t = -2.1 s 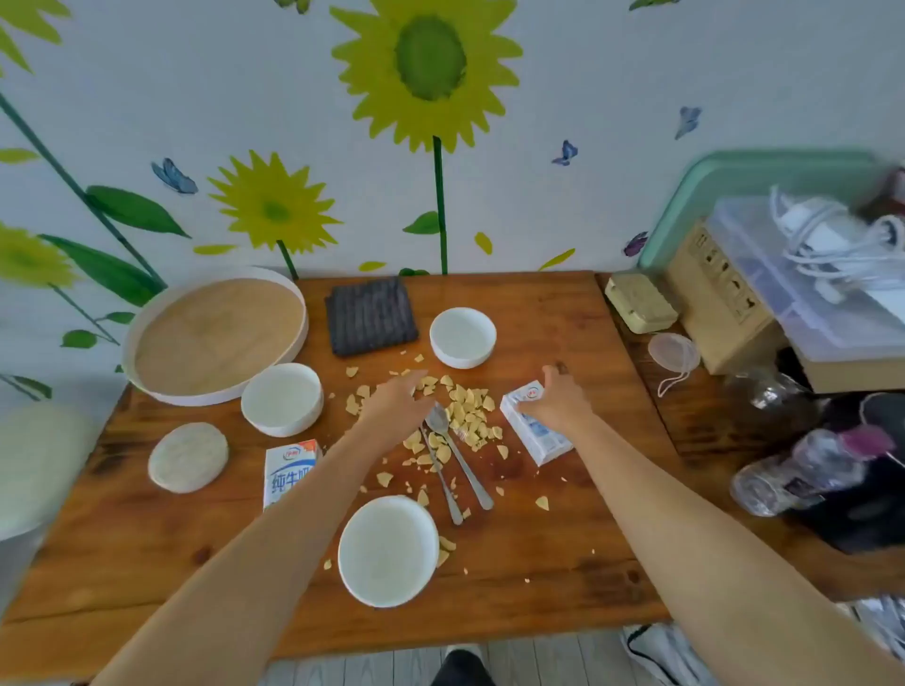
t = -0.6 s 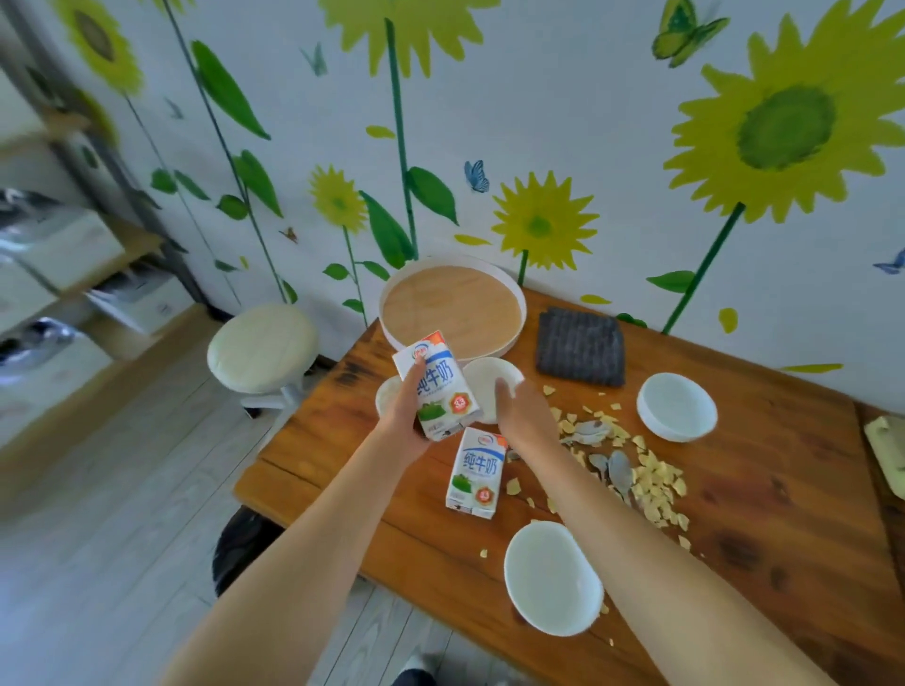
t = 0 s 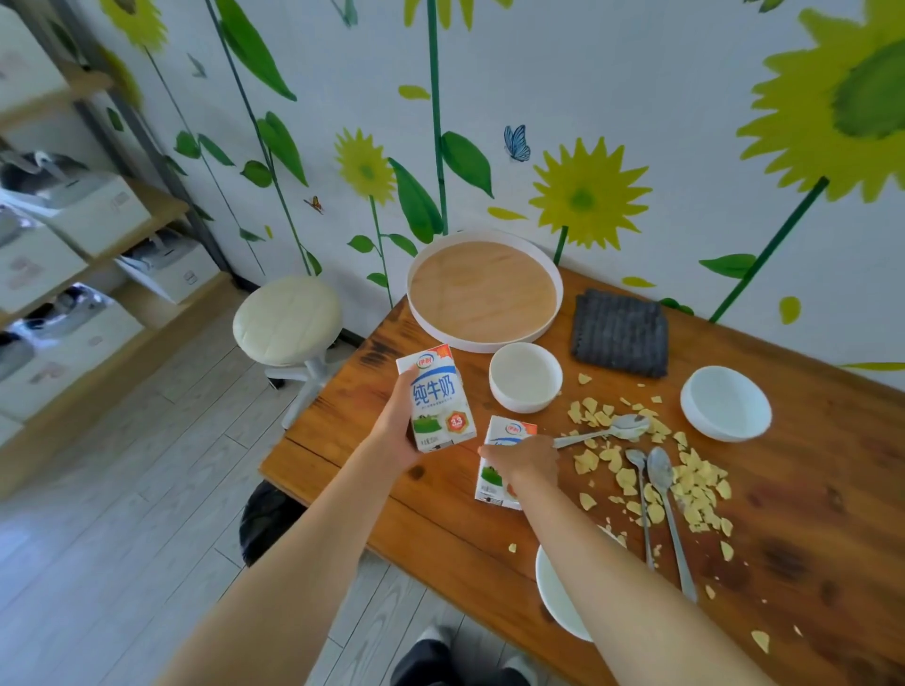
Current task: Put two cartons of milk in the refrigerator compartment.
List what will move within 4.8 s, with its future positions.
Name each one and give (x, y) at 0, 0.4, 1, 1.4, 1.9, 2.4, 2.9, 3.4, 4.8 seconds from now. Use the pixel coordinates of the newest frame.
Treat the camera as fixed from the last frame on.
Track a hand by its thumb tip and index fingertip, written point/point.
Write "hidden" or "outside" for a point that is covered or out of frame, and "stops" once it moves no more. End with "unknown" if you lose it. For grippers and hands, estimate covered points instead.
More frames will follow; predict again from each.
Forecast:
white milk carton: (437, 399) (413, 387) (487, 348) (641, 461) outside outside (448, 633) (113, 590) hidden
white milk carton: (503, 461) (489, 427) (621, 367) (733, 480) outside outside (528, 654) (210, 534) hidden
left hand: (428, 369)/(445, 386) (402, 356)/(422, 375) (475, 306)/(508, 330) (646, 410)/(689, 447) outside unknown
right hand: (479, 444)/(531, 444) (488, 407)/(487, 407) (666, 326)/(630, 312) (731, 412)/(767, 407) outside unknown

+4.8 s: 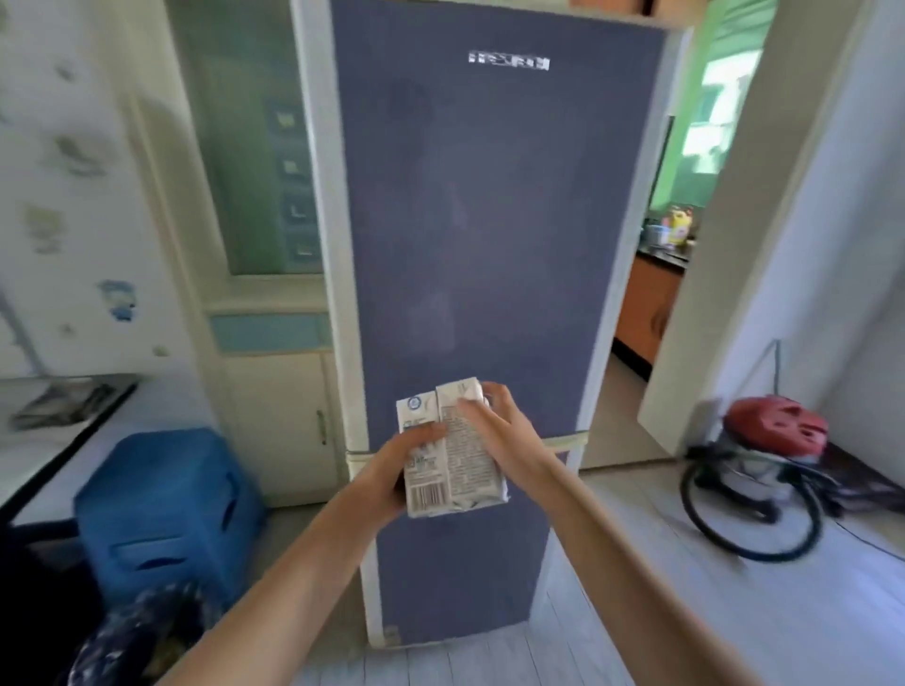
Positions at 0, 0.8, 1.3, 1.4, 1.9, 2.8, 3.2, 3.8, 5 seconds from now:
white milk carton: (424, 455) (210, 240) (191, 173) (192, 176) (198, 164) (322, 179) (415, 145) (404, 157) (394, 153)
white milk carton: (471, 443) (238, 216) (213, 144) (216, 145) (220, 141) (342, 160) (437, 134) (426, 156) (420, 154)
blue-gray upper refrigerator door: (488, 233) (488, 233) (463, 241) (460, 244) (477, 236) (417, 227) stops
left hand: (457, 440)/(462, 432) (209, 211)/(248, 208) (183, 132)/(203, 125) (185, 134)/(196, 122) (149, 126)/(232, 119) (325, 150)/(342, 146) (422, 127)/(412, 114) (418, 142)/(394, 125) (460, 166)/(430, 126)
right hand: (457, 401)/(463, 394) (277, 186)/(256, 183) (284, 177)/(289, 178) (279, 172)/(289, 174) (303, 162)/(325, 172) (318, 149)/(334, 153) (422, 135)/(425, 132) (418, 149)/(418, 139) (516, 153)/(552, 108)

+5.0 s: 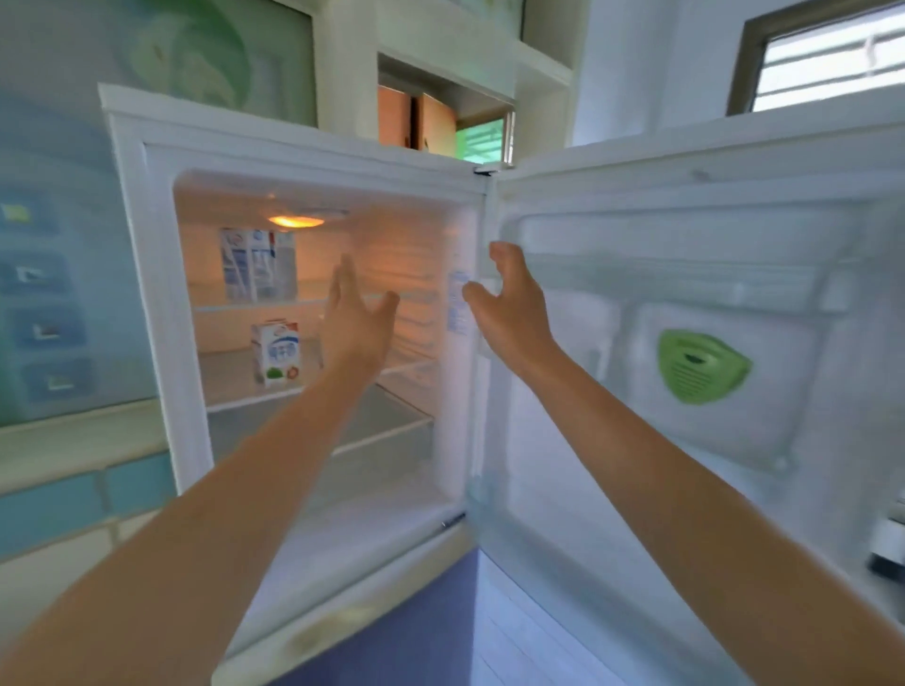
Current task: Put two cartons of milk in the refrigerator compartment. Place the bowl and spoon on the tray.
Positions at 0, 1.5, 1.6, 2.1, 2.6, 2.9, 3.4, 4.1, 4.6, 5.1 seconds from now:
blue-gray upper refrigerator door: (686, 389) (661, 423) (595, 423) (422, 405) (377, 382) (377, 382) (377, 382) hidden hidden hidden
left hand: (387, 290)/(340, 248) (755, 431)/(839, 312) (714, 461)/(801, 354) (394, 473)/(346, 356) (339, 406)/(309, 314) (406, 378)/(389, 307) (694, 440)/(682, 375) unknown
right hand: (468, 282)/(489, 238) (893, 283)/(872, 181) (787, 294)/(779, 195) (496, 346)/(484, 265) (458, 322)/(452, 254) (503, 330)/(503, 274) (848, 444)/(832, 387) unknown

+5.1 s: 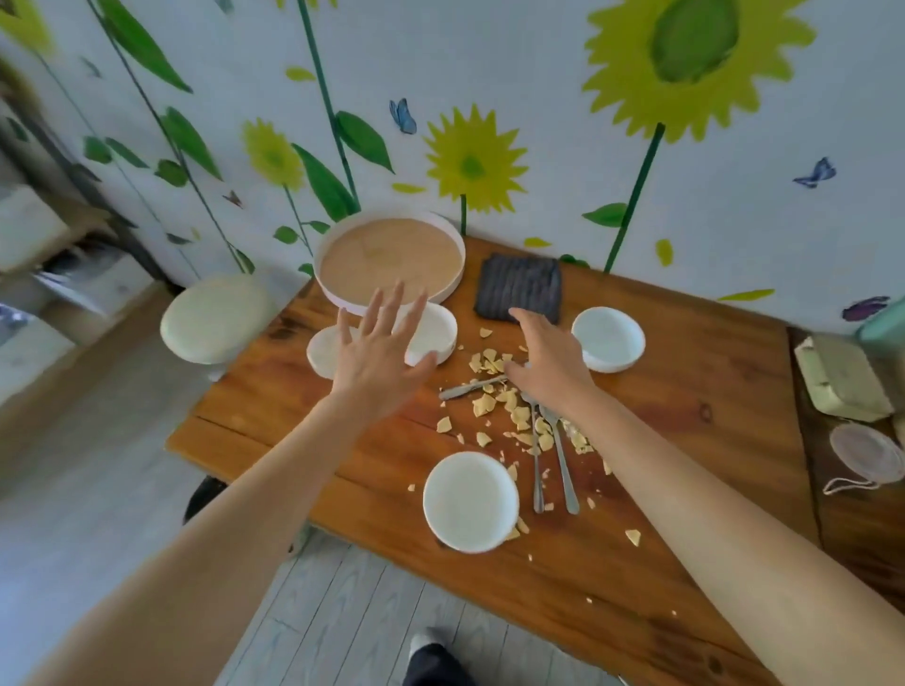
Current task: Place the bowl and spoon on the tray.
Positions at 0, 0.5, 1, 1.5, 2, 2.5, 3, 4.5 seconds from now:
white bowl: (431, 334) (431, 334) (431, 334) (427, 338) (428, 342) (428, 342) (420, 292) (365, 215)
metal spoon: (477, 385) (477, 385) (472, 384) (468, 265) (444, 314) (444, 321) (436, 270) (394, 194)
left hand: (442, 340)/(425, 278) (447, 332)/(439, 286) (430, 315)/(420, 282) (391, 321)/(399, 313) (392, 323)/(398, 322) (392, 322)/(397, 322) (384, 276)/(391, 280) (380, 217)/(372, 209)
right hand: (498, 358)/(510, 304) (482, 366)/(475, 358) (474, 380)/(473, 379) (461, 258)/(466, 258) (441, 299)/(447, 305) (446, 322)/(455, 319) (433, 288)/(438, 283) (456, 246)/(457, 256)

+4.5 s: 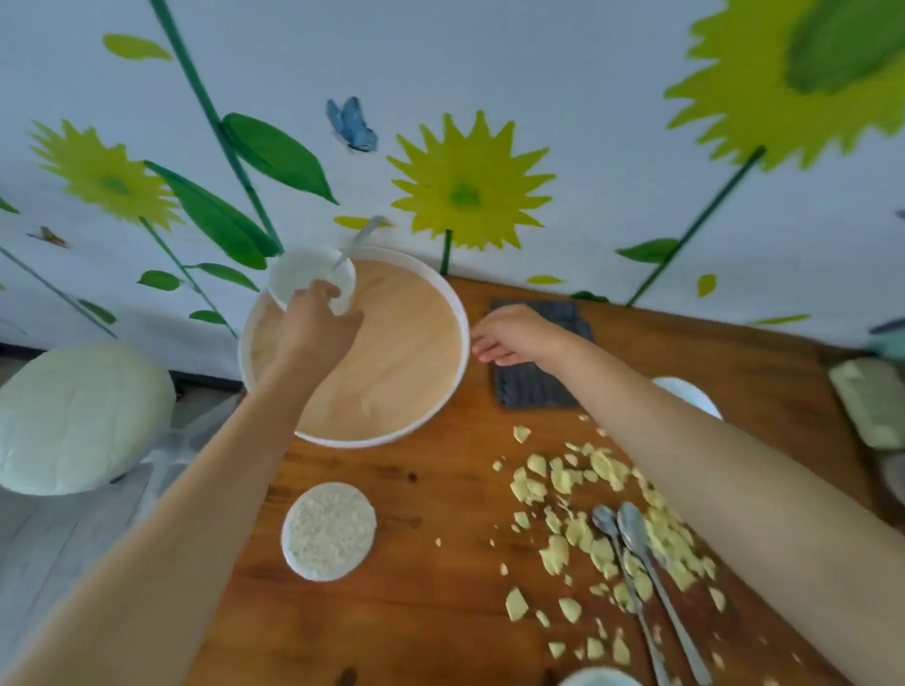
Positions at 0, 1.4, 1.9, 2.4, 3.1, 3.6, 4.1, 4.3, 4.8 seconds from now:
white bowl: (687, 399) (687, 399) (685, 426) (672, 429) (431, 318) (409, 290) (401, 283) stops
metal spoon: (352, 245) (344, 262) stops
metal spoon: (659, 587) (750, 450) (732, 457) (713, 453) (469, 318) (443, 289) (433, 277) stops
left hand: (353, 307)/(331, 286) (587, 427)/(589, 426) (655, 426)/(626, 409) (639, 436)/(625, 410) (407, 346)/(395, 326) (388, 310)/(386, 291) (394, 311)/(388, 300) (424, 353)/(423, 346) (545, 580)/(553, 578)
right hand: (474, 329)/(471, 336) (776, 483)/(773, 477) (745, 468)/(741, 468) (684, 499)/(676, 525) (462, 339)/(458, 323) (439, 313)/(431, 299) (439, 301)/(436, 295) (475, 343)/(465, 342) (643, 594)/(644, 608)

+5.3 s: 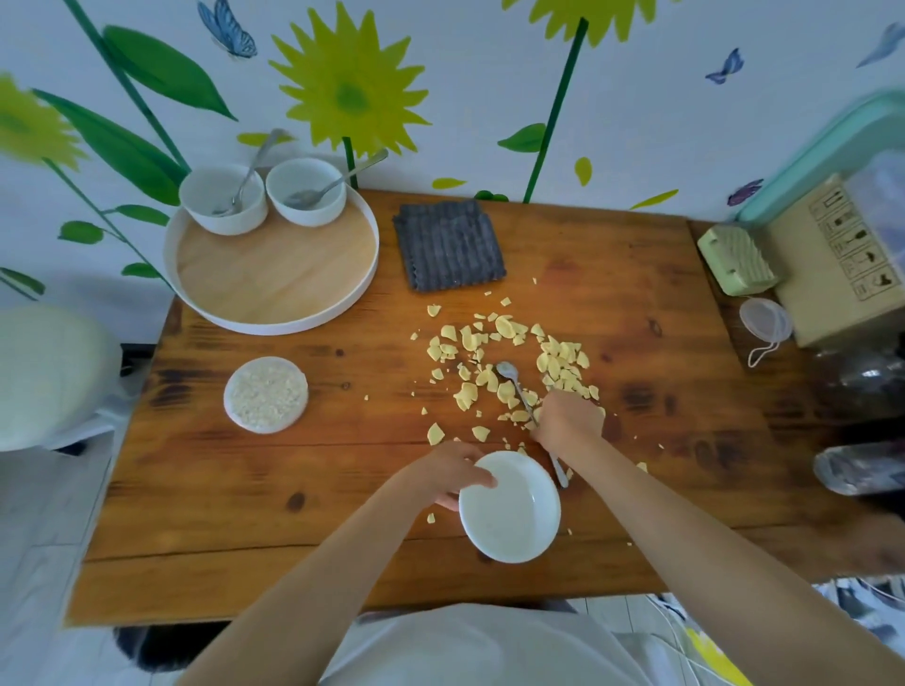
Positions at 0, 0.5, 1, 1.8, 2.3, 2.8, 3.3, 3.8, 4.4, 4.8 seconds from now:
white bowl: (509, 506) (454, 409) (365, 344) (222, 256) stops
slim long-handled metal spoon: (533, 421) (492, 355) (392, 343) (233, 242) (234, 231) stops
small round container of oats: (266, 395) (266, 395) (266, 395) (266, 395) (266, 395) (266, 395) (268, 392) (318, 311) (302, 245) (301, 238)
left hand: (492, 476)/(488, 462) (420, 413)/(416, 394) (332, 359)/(333, 347) (196, 276)/(192, 269) (184, 265)/(180, 272) (186, 304)/(194, 315) (233, 400)/(228, 392) (289, 323)/(281, 305) (293, 270)/(290, 266) (311, 273)/(288, 258)
right hand: (541, 421)/(548, 418) (510, 365)/(505, 370) (413, 317)/(415, 332) (265, 273)/(263, 260) (251, 269)/(255, 263) (295, 313)/(284, 309) (296, 393)/(302, 383) (344, 323)/(344, 316) (337, 255)/(334, 251) (335, 262)/(335, 244)

